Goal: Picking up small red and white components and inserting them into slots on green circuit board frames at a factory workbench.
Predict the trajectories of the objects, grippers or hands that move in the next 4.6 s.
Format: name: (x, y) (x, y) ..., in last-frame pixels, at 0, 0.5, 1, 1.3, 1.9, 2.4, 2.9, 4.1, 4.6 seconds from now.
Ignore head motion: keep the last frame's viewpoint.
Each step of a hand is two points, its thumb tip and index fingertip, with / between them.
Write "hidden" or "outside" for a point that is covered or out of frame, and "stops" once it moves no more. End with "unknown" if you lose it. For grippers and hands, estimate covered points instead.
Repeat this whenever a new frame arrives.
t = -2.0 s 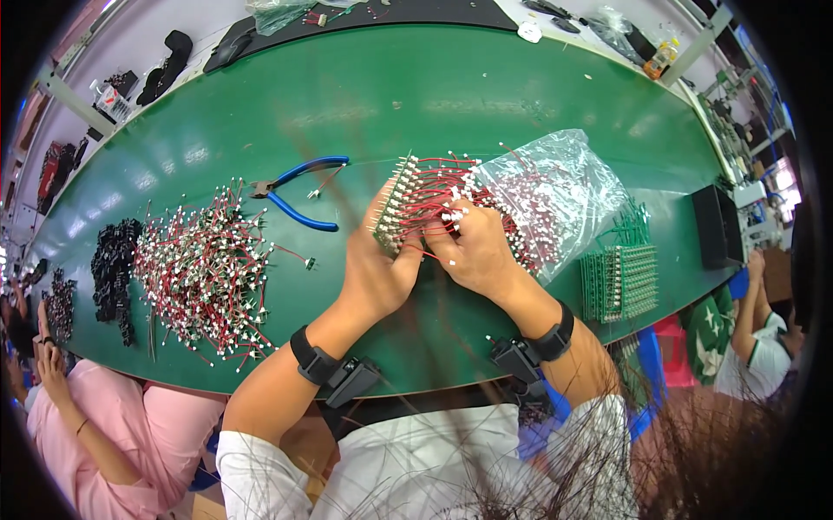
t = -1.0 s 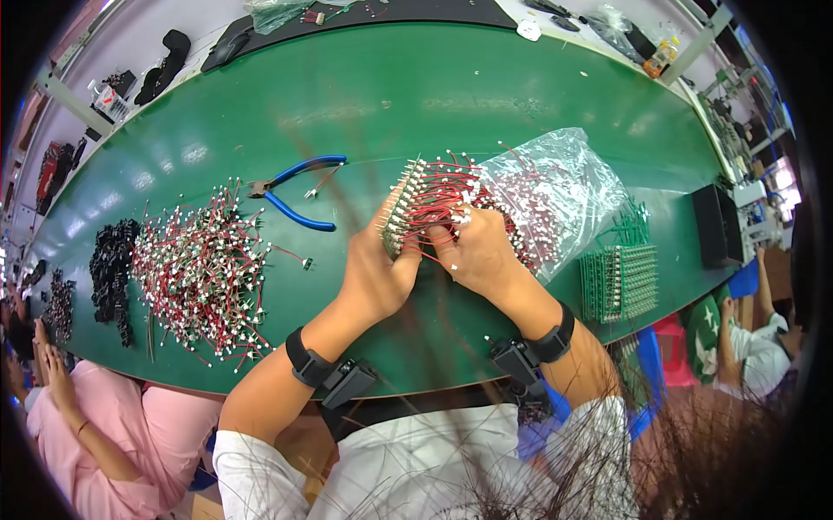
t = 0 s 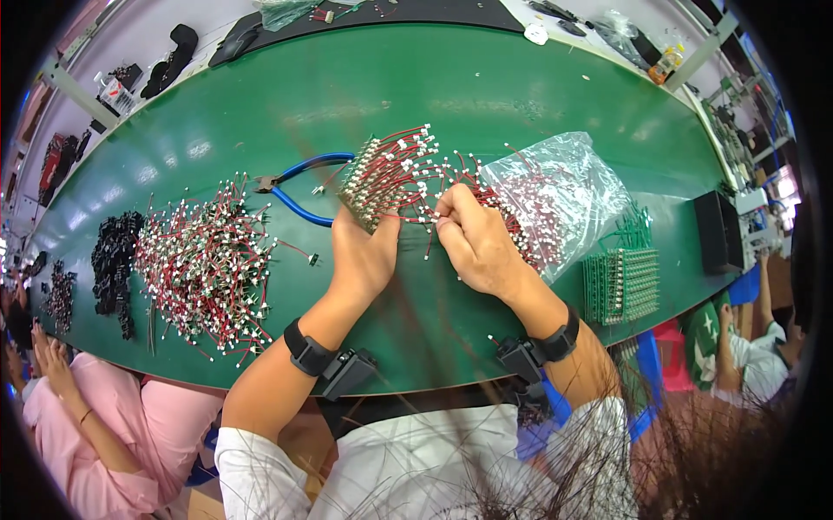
green circuit board panel with red wires: (367, 183) (371, 187) (381, 191) (385, 194) (396, 199) (407, 204) (410, 203) (350, 177) (358, 178)
small bunch of red wires with white connectors: (436, 217) (433, 217) (435, 213) (437, 217) (445, 222) (450, 232) (450, 231) (437, 215) (434, 212)
left hand: (392, 207)/(391, 186) (395, 212)/(393, 187) (400, 214)/(399, 188) (406, 217)/(402, 191) (412, 228)/(410, 188) (426, 242)/(432, 199) (418, 247)/(418, 190) (377, 207)/(373, 179) (381, 202)/(379, 177)

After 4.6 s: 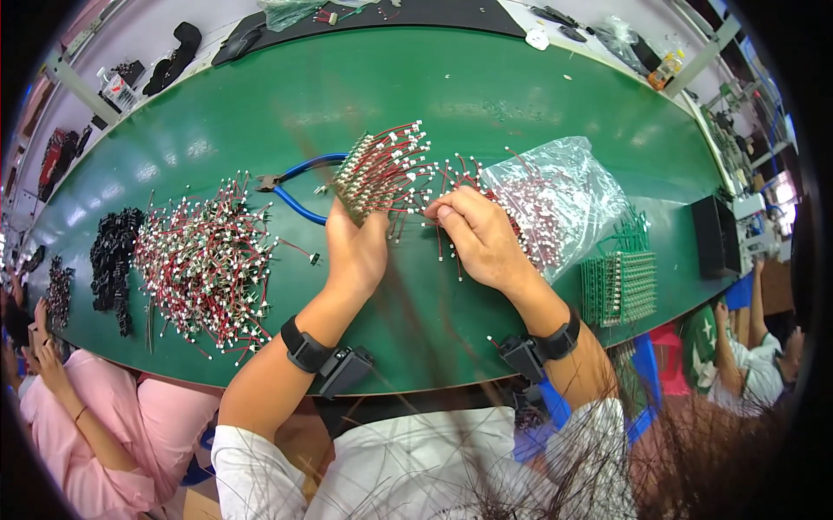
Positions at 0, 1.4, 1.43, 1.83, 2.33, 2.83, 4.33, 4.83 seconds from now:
green circuit board panel with red wires: (361, 179) (402, 199) (402, 199) (402, 198) (414, 204) (423, 208) (433, 174) (424, 161)
small bunch of red wires with white connectors: (435, 214) (455, 231) (455, 231) (451, 236) (452, 245) (456, 244) hidden hidden
left hand: (383, 203)/(381, 179) (409, 241)/(403, 181) (409, 242)/(403, 181) (408, 240)/(392, 174) (412, 249)/(405, 179) (413, 251)/(412, 178) (429, 213)/(428, 193) (419, 200)/(421, 183)
right hand: (445, 215)/(433, 214) (428, 230)/(431, 220) (428, 230)/(431, 220) (432, 227)/(430, 220) (429, 241)/(427, 232) (428, 244)/(428, 229) (451, 204)/(451, 201) (489, 198)/(476, 175)

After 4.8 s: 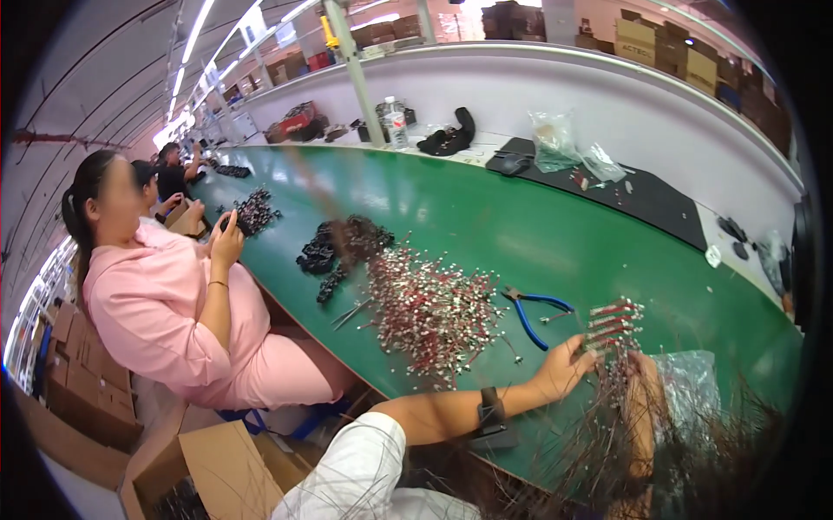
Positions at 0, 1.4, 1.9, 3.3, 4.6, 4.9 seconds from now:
green circuit board panel with red wires: (607, 326) (590, 317) (595, 324) (601, 334) stops
left hand: (592, 352)/(597, 341) (578, 340)/(586, 331) (583, 351)/(592, 331) (583, 367)/(593, 346) stops
right hand: (633, 369)/(632, 350) (587, 446)/(594, 442) (595, 363)/(598, 359) (599, 363)/(606, 357) stops

